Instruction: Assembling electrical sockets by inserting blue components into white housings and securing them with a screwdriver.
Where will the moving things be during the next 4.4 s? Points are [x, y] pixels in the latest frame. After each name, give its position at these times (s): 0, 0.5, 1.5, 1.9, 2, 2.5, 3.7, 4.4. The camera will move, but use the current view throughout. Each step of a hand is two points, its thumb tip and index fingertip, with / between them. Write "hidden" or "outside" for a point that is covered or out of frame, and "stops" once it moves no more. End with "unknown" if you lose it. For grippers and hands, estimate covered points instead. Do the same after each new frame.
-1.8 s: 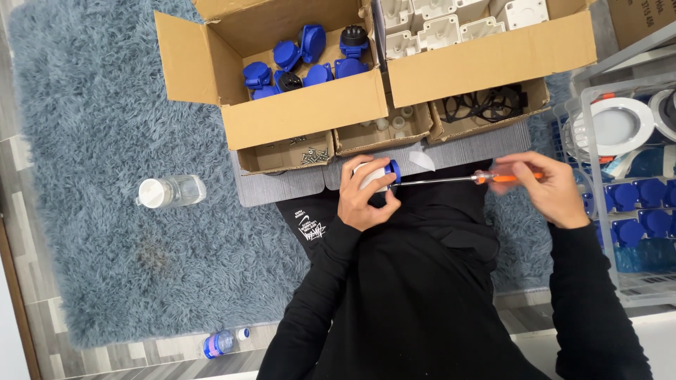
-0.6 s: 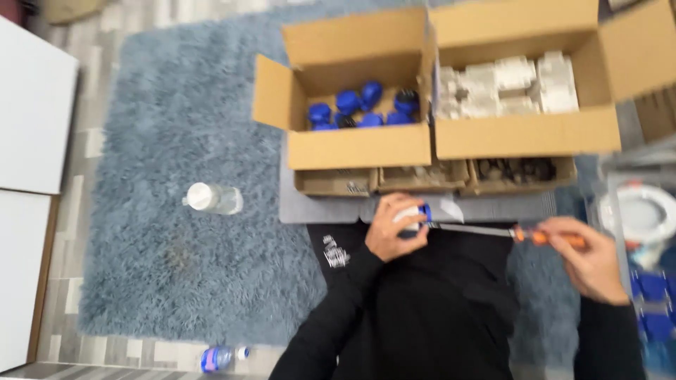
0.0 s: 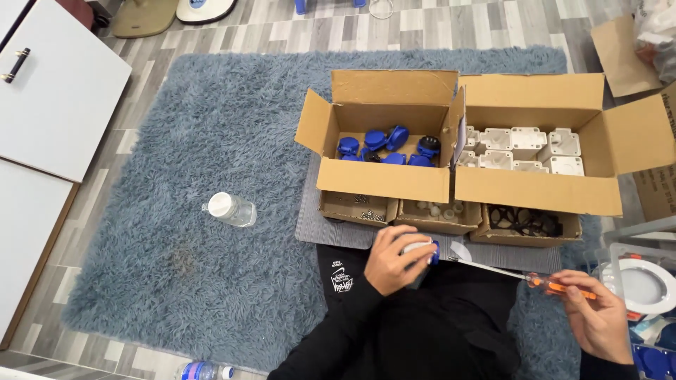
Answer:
left hand: [427, 254]/[433, 245] [373, 214]/[372, 201] [426, 266]/[427, 233] [420, 265]/[429, 243] [420, 269]/[431, 247] [430, 261]/[437, 242] [439, 264]/[443, 246] [440, 264]/[442, 248]
right hand: [572, 290]/[565, 284] [582, 292]/[575, 281] [590, 281]/[578, 276] [589, 281]/[578, 277] [587, 281]/[576, 277] [581, 286]/[574, 284] [552, 307]/[559, 292] [550, 302]/[556, 285]

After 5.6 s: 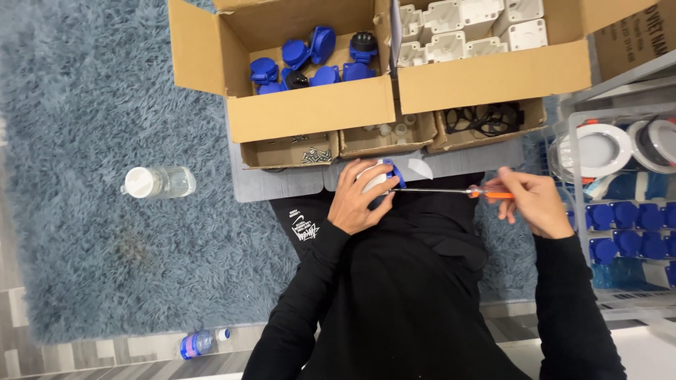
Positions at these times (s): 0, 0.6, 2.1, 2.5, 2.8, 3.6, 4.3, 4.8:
orange-handled screwdriver: [468, 191] [468, 184] [465, 184] [466, 185] [473, 185] [475, 168] [462, 165] [447, 168]
blue flip-lid socket with black back: [394, 174] [391, 173] [391, 173] [392, 174] [390, 174] [388, 178] [391, 177] [379, 194]
white square socket housing: [375, 179] [374, 178] [374, 180] [375, 181] [374, 181] [367, 180] [376, 180] [366, 199]
left hand: [392, 193]/[396, 179] [388, 193]/[394, 179] [387, 192]/[393, 180] [389, 191]/[393, 180] [393, 190]/[392, 180] [318, 163]/[318, 158] [389, 204]/[393, 166] [384, 208]/[385, 177]
right hand: [505, 172]/[490, 185] [503, 198]/[507, 177] [503, 191]/[505, 173] [502, 184]/[497, 176] [512, 188]/[511, 179] [515, 174]/[513, 165] [493, 180]/[495, 161] [479, 180]/[481, 165]

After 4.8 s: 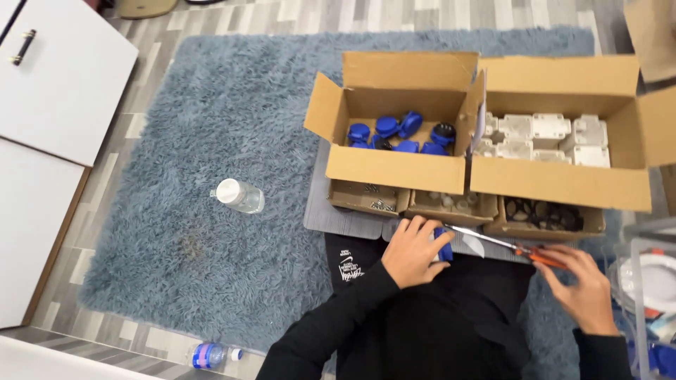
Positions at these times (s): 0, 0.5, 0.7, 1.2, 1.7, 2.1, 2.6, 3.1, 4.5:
orange-handled screwdriver: [509, 246] [503, 247] [501, 249] [523, 234] [523, 234] [523, 234] [523, 234] [516, 238] [473, 247]
blue flip-lid socket with black back: [443, 245] [420, 243] [418, 241] [453, 252] [459, 245] [437, 227] [428, 222] [414, 224] [404, 220]
white square socket housing: [429, 247] [408, 245] [406, 243] [434, 234] stops
left hand: [443, 261]/[452, 231] [427, 263]/[435, 236] [427, 260]/[427, 238] [464, 279]/[453, 255] [471, 270]/[460, 245] [459, 251]/[435, 227] [442, 242]/[420, 215] [395, 220]/[417, 206] [390, 209]/[405, 206]
right hand: [540, 267]/[545, 252] [543, 271]/[554, 256] [544, 265]/[551, 255] [468, 239]/[461, 222] [472, 228]/[464, 223] [510, 222]/[502, 224] [595, 221]/[595, 209] [522, 253]/[528, 236] [501, 269]/[477, 246]

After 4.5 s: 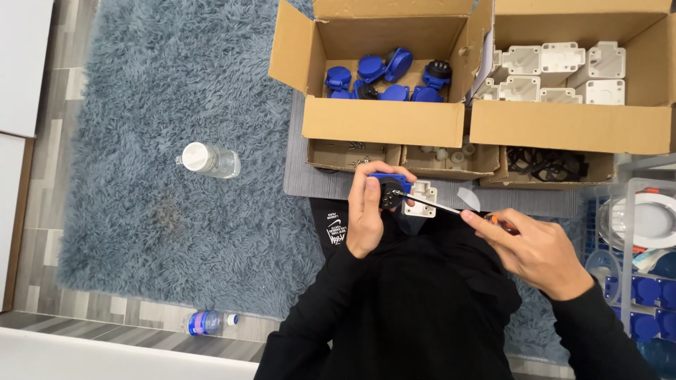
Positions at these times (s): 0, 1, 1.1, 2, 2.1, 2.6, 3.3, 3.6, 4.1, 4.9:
orange-handled screwdriver: [465, 213] [456, 224] [455, 222] [446, 228] [445, 228] [450, 227] [459, 224] [452, 220] [456, 227] [444, 228]
left hand: [372, 179]/[389, 173] [385, 176]/[398, 177] [380, 175]/[394, 174] [386, 172]/[398, 178] [385, 173]/[397, 178] [384, 173]/[398, 175] [383, 174]/[398, 174] [375, 170]/[394, 168] [364, 168]/[380, 165] [381, 164]/[398, 166]
right hand: [491, 230]/[467, 209] [470, 245]/[455, 222] [473, 238]/[455, 218] [463, 248]/[445, 223] [460, 250]/[444, 223] [464, 248]/[448, 221] [473, 238]/[457, 217] [467, 240]/[452, 217] [470, 248]/[456, 224] [457, 251]/[442, 224]

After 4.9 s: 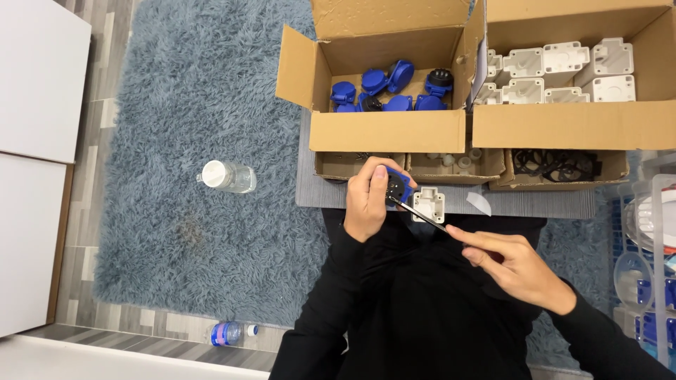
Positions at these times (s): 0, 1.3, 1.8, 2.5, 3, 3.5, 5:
orange-handled screwdriver: [450, 231] [537, 216] [534, 213] [540, 212] stops
blue flip-lid socket with black back: [395, 186] [411, 189] [407, 197] [442, 211] [447, 215] [449, 215] [447, 203]
left hand: [384, 170]/[401, 172] [416, 211]/[408, 170] [392, 184]/[412, 178] [416, 196]/[448, 185] [420, 196]/[446, 192] [428, 195]/[456, 205] [459, 227]/[445, 177]
right hand: [465, 255]/[449, 228] [542, 222]/[541, 210] [542, 223]/[544, 204] [423, 228]/[452, 183] [430, 232]/[448, 189] [499, 193]/[464, 200] [470, 206]/[467, 187]

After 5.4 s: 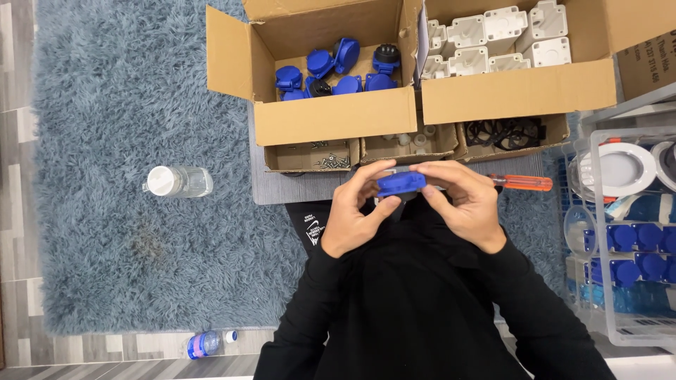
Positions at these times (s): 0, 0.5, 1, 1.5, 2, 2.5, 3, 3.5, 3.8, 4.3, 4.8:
blue flip-lid socket with black back: [400, 185] [399, 180] [399, 177] [398, 179] [369, 123] [368, 58] stops
white square socket housing: [389, 196] [389, 196] [389, 196] [389, 196] [389, 196] [400, 187] [412, 193] [400, 197] [409, 196] [405, 198] [376, 190]
left hand: [402, 201]/[393, 160] [409, 210]/[388, 157] [395, 195]/[389, 160] [397, 198]/[386, 157] [375, 141]/[362, 112] [359, 114]/[354, 96] [371, 196]/[368, 166] [386, 211]/[378, 167] [418, 228]/[383, 175] [418, 225]/[381, 178] [383, 208]/[360, 176]
right hand: [424, 184]/[421, 167] [419, 187]/[418, 163] [412, 197]/[416, 157] [420, 183]/[418, 169] [408, 189]/[407, 170] [394, 204]/[394, 193] [407, 214]/[411, 212] [411, 236]/[425, 187] [422, 215]/[422, 171] [418, 210]/[413, 174] [435, 194]/[436, 181]

